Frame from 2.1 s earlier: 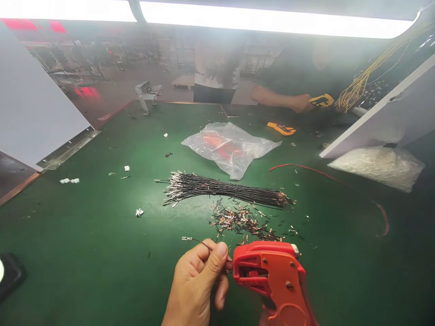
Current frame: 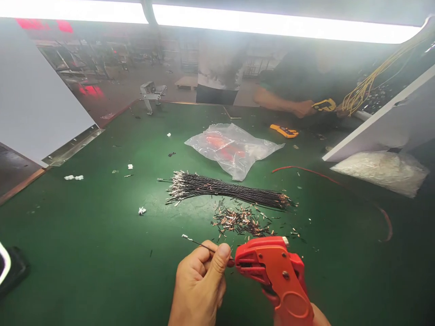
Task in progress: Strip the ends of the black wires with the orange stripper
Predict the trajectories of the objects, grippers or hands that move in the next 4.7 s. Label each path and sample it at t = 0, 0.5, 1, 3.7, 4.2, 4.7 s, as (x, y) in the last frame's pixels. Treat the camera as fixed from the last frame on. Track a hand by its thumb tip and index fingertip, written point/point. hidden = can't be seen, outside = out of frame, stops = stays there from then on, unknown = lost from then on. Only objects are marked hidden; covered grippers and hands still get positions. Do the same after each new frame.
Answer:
orange and red wire stripper: hidden hidden (280, 276) (258, 281) stops
black wire with metal terminal: (209, 250) (204, 246) (223, 251) hidden (289, 307) hidden
left hand: (232, 240)/(229, 266) (225, 234)/(218, 262) (225, 235)/(228, 264) unknown

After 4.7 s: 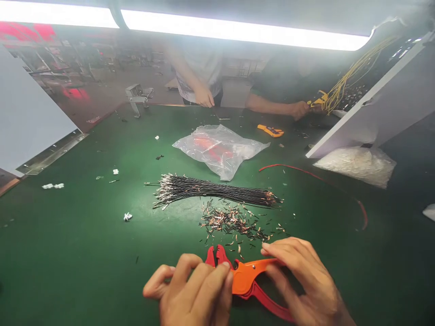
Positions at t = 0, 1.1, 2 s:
orange and red wire stripper: (245, 279) (256, 259) hidden
right hand: (270, 272)/(262, 256) outside/(237, 289) unknown

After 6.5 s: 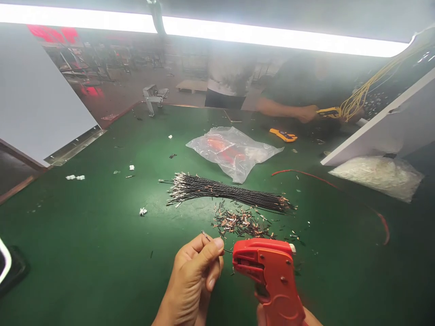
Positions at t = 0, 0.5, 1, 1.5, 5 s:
left hand: (223, 234)/(213, 260) (225, 236)/(218, 261) (222, 230)/(224, 255) (224, 248)/(228, 251) (245, 276)/(267, 283)

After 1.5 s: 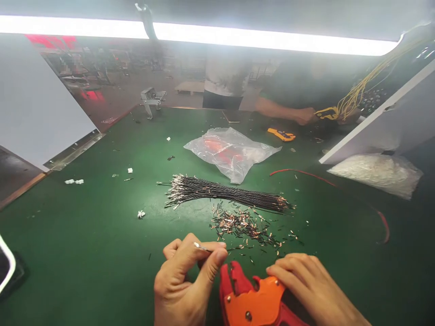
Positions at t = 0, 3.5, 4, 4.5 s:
left hand: (220, 250)/(223, 253) (241, 278)/(262, 284) (243, 277)/(256, 267) (232, 268)/(240, 272)

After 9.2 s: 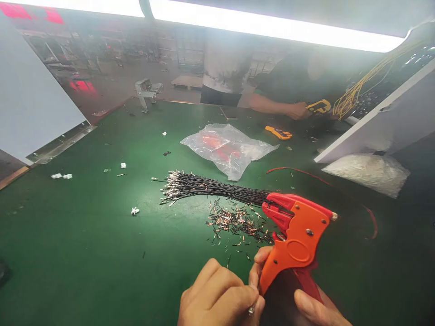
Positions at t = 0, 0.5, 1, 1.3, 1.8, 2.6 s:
orange and red wire stripper: (299, 243) (301, 246) (303, 250) (299, 242) (285, 250) (264, 261)
black wire with metal terminal: (251, 306) (241, 278) (247, 271) (239, 258) (232, 267) hidden

